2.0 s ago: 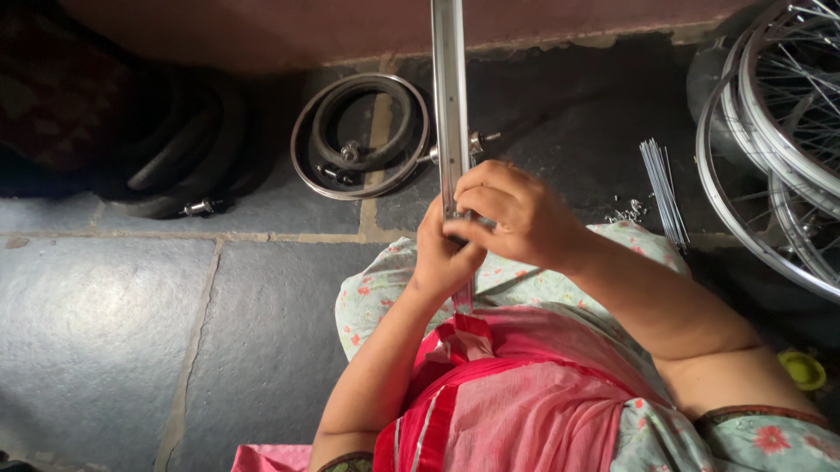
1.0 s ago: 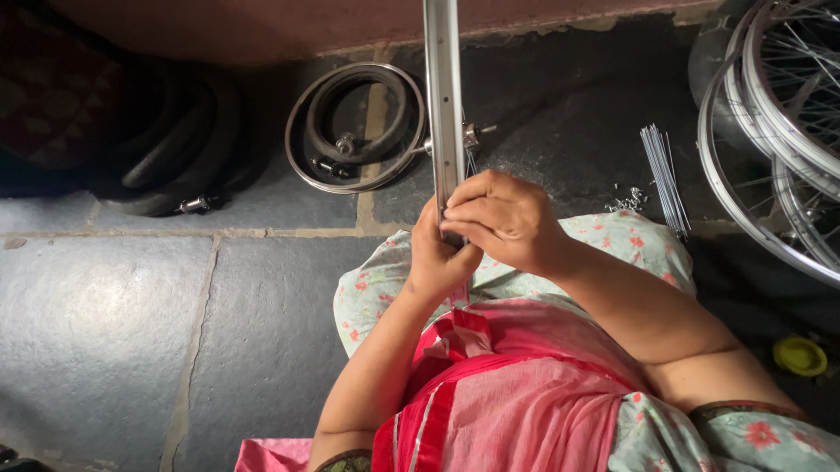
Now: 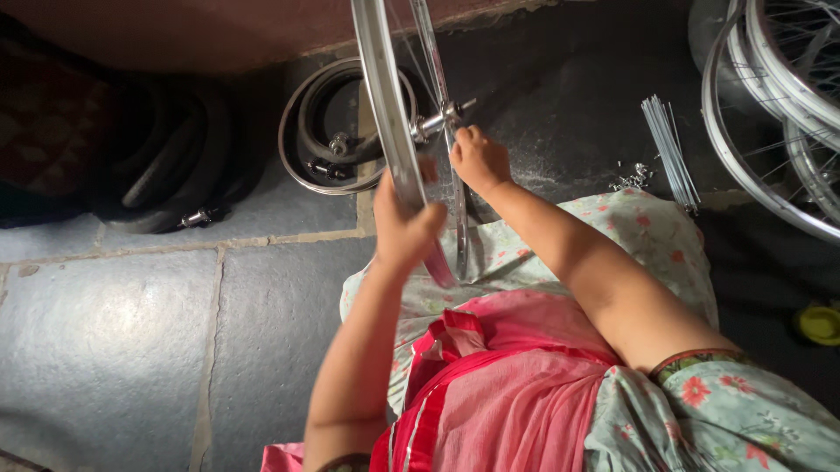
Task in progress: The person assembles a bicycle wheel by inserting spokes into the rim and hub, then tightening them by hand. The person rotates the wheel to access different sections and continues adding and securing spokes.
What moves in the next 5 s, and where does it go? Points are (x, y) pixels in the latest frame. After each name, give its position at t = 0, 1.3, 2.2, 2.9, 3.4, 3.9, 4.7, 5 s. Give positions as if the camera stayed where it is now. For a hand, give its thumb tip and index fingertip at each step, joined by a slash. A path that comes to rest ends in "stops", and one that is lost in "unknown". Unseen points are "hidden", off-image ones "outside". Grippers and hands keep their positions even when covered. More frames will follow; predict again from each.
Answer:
partly laced silver bicycle wheel: (413, 128) (443, 125) (453, 125) (441, 131) (450, 128) (418, 131) (432, 123) (456, 127)
thin steel spoke: (451, 144) (477, 155) (484, 138) (479, 143) hidden hidden hidden hidden
small metal spoke nipple: hidden hidden hidden hidden hidden hidden (521, 143) (482, 163)
left hand: (435, 204)/(429, 168) (471, 205)/(452, 184) (479, 214)/(461, 192) (467, 221)/(443, 162) (471, 230)/(467, 192) (441, 235)/(433, 192) (466, 206)/(456, 170) (485, 208)/(477, 175)
right hand: (453, 142)/(460, 141) (484, 142)/(484, 152) (475, 139)/(469, 148) (466, 141)/(461, 154) (581, 173)/(586, 159) (615, 177)/(614, 179) (528, 149)/(521, 138) (491, 171)/(492, 159)

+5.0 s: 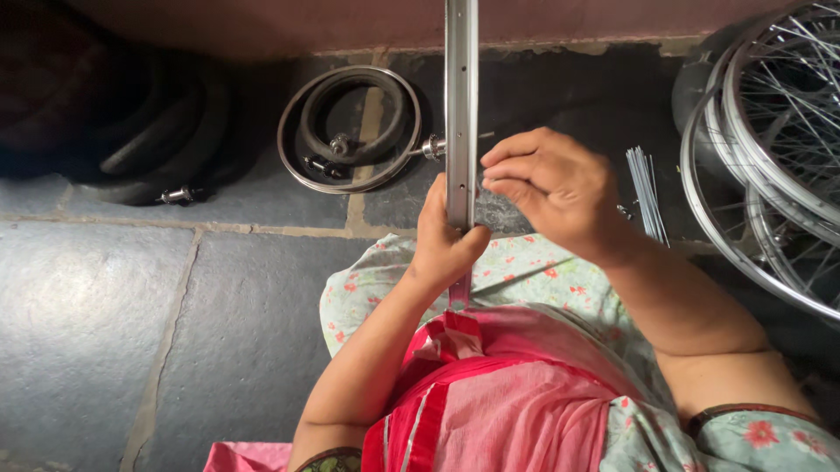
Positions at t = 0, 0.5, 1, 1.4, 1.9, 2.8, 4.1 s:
partly laced silver bicycle wheel: (461, 144) (473, 144) (473, 146) (473, 145) (471, 143) (454, 143) (443, 142)
small metal spoke nipple: (484, 178) (470, 193) (468, 193) (466, 192) (469, 203) (454, 204) (446, 209)
right hand: (491, 188)/(495, 176) (475, 201)/(478, 193) (470, 199)/(477, 192) (469, 202)/(473, 195) (465, 213)/(472, 193) (448, 212)/(460, 198) (445, 216)/(448, 205)

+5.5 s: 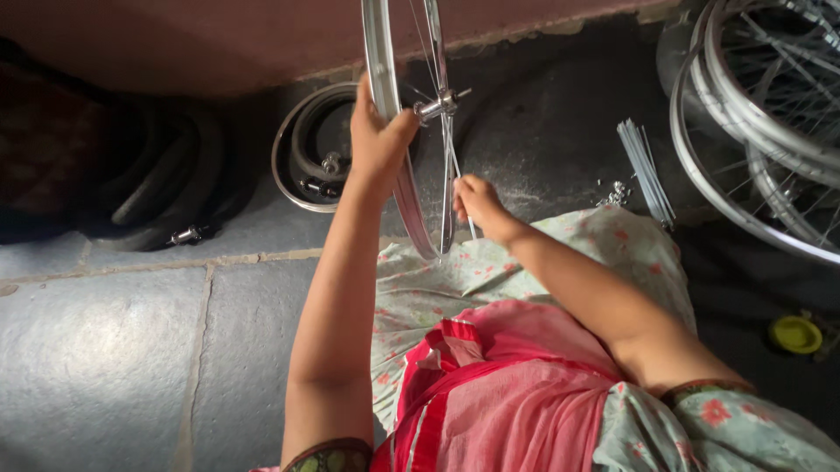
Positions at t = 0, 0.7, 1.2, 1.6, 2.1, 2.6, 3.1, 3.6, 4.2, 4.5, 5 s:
partly laced silver bicycle wheel: (413, 111) (434, 130) (434, 145) (436, 144) (450, 144) (435, 153) (435, 154) (432, 155) (413, 145) stops
thin steel spoke: (458, 173) (471, 170) (457, 163) (461, 159) (466, 178) (472, 199) (471, 168) (456, 173) hidden hidden hidden
left hand: (410, 117)/(393, 68) (455, 192)/(442, 147) (464, 214)/(444, 203) (468, 227)/(448, 201) (477, 229)/(459, 208) (464, 236)/(449, 214) (465, 230)/(451, 208) (466, 221)/(454, 201) (436, 224)/(427, 189) (442, 237)/(434, 203) (439, 245)/(433, 209)
right hand: (453, 180)/(452, 195) (485, 184)/(482, 194) (456, 170)/(448, 183) (456, 166)/(452, 179) (460, 168)/(461, 187) (486, 154)/(478, 163) (457, 174)/(450, 189) (453, 183)/(446, 200) (593, 214)/(603, 202) (599, 209)/(599, 202) (603, 203)/(602, 200)

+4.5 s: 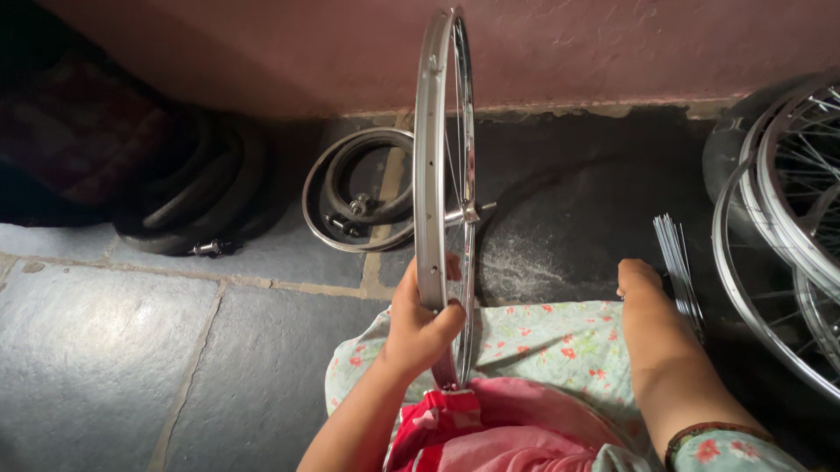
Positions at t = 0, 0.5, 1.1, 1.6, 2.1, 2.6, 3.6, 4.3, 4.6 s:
partly laced silver bicycle wheel: (444, 210) (447, 210) (451, 208) (469, 214) (479, 214) (482, 212) (486, 211) stops
small metal spoke nipple: hidden hidden hidden (544, 229) (476, 259) (476, 261) hidden (487, 261) (483, 261)
left hand: (456, 305)/(453, 269) (451, 315)/(451, 277) (466, 303)/(467, 269) (485, 294)/(480, 265) (495, 284)/(489, 242) (498, 285)/(493, 247) stops
right hand: (624, 288)/(623, 281) (628, 282)/(627, 278) (627, 283)/(636, 274) (557, 231)/(553, 229) (484, 259)/(494, 241) (488, 261)/(487, 256) (492, 279)/(477, 268) (492, 258)/(507, 231) (489, 260)/(501, 243)

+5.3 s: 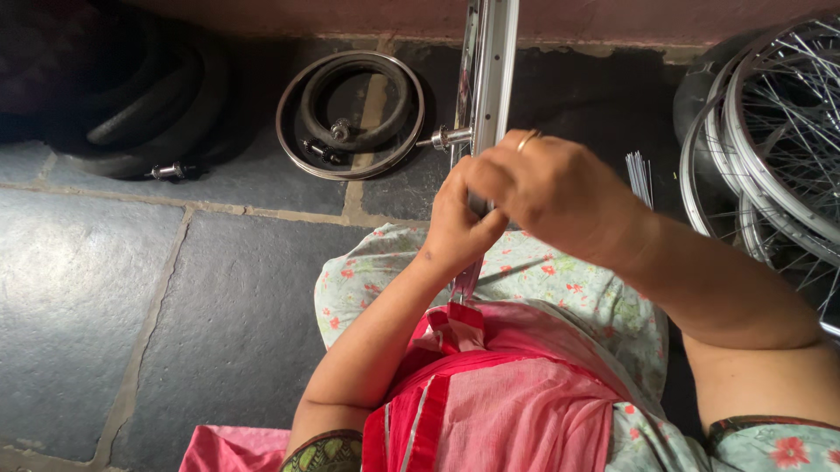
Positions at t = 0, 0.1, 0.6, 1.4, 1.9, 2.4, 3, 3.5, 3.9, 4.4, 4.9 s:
partly laced silver bicycle wheel: (486, 128) (485, 128) (480, 131) (473, 133) (462, 132) (451, 135) (446, 134) (435, 128) (418, 127) (405, 113) (434, 118)
left hand: (502, 207)/(494, 180) (509, 204)/(496, 182) (497, 212)/(486, 180) (487, 214)/(476, 171) (472, 218)/(467, 170) (472, 216)/(459, 172) (470, 217)/(457, 173) (410, 176)/(405, 116) (423, 147)/(430, 114) (430, 135)/(423, 128) (436, 130)/(427, 129)
right hand: (497, 185)/(486, 173) (496, 190)/(480, 177) (466, 207)/(485, 166) (460, 192)/(477, 180) (456, 207)/(460, 184) (444, 200)/(453, 185) (445, 212)/(448, 191) (433, 234)/(469, 165) (381, 281)/(379, 257) (397, 306)/(392, 308) (418, 286)/(413, 280)

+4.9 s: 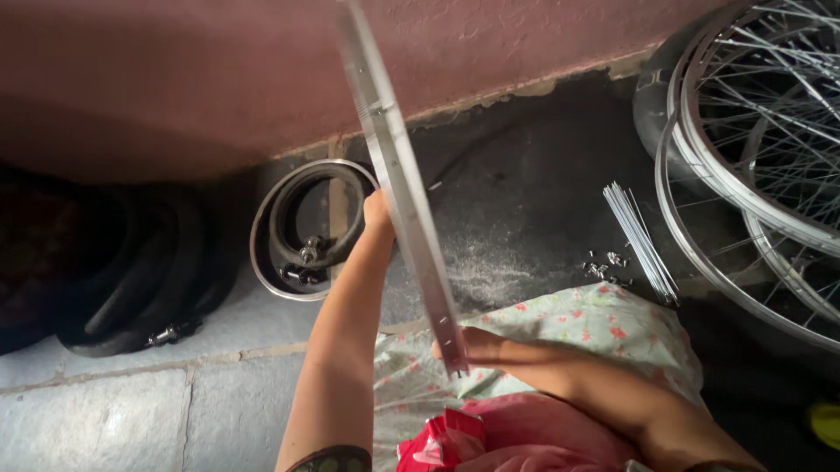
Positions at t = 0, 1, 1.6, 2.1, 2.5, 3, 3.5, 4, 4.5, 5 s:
partly laced silver bicycle wheel: (404, 194) (385, 214) (354, 201) (368, 206) (411, 209) (414, 212) (394, 196) (393, 188) (393, 205) (415, 199)
left hand: (410, 204)/(402, 204) (391, 225)/(385, 219) (396, 201)/(388, 201) (386, 202)/(388, 200) (411, 192)/(416, 188) (404, 187)/(415, 193) (407, 181)/(403, 184) (388, 177)/(389, 180) (392, 189)/(396, 193) (406, 197)/(403, 198)
right hand: (440, 365)/(433, 360) (420, 344)/(376, 297) (442, 348)/(434, 347) (443, 306)/(426, 303) (467, 179)/(436, 159) (448, 331)/(402, 297) (467, 354)/(460, 354) (450, 321)/(446, 318) (474, 241)/(463, 231) (449, 232)/(423, 201)

